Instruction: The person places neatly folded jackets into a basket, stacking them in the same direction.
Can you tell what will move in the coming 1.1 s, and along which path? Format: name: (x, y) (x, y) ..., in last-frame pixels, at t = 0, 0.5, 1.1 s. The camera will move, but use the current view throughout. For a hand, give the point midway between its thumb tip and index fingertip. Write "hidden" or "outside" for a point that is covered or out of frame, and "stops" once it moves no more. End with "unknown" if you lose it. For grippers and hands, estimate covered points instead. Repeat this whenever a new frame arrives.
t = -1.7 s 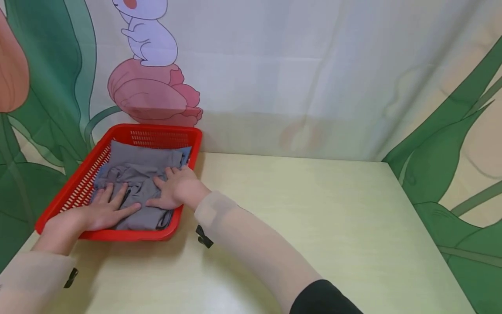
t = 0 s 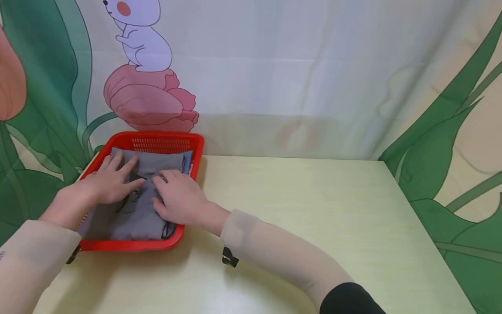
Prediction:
left hand: (145, 169) (154, 157) (156, 162)
right hand: (159, 187) (144, 208) (147, 215)

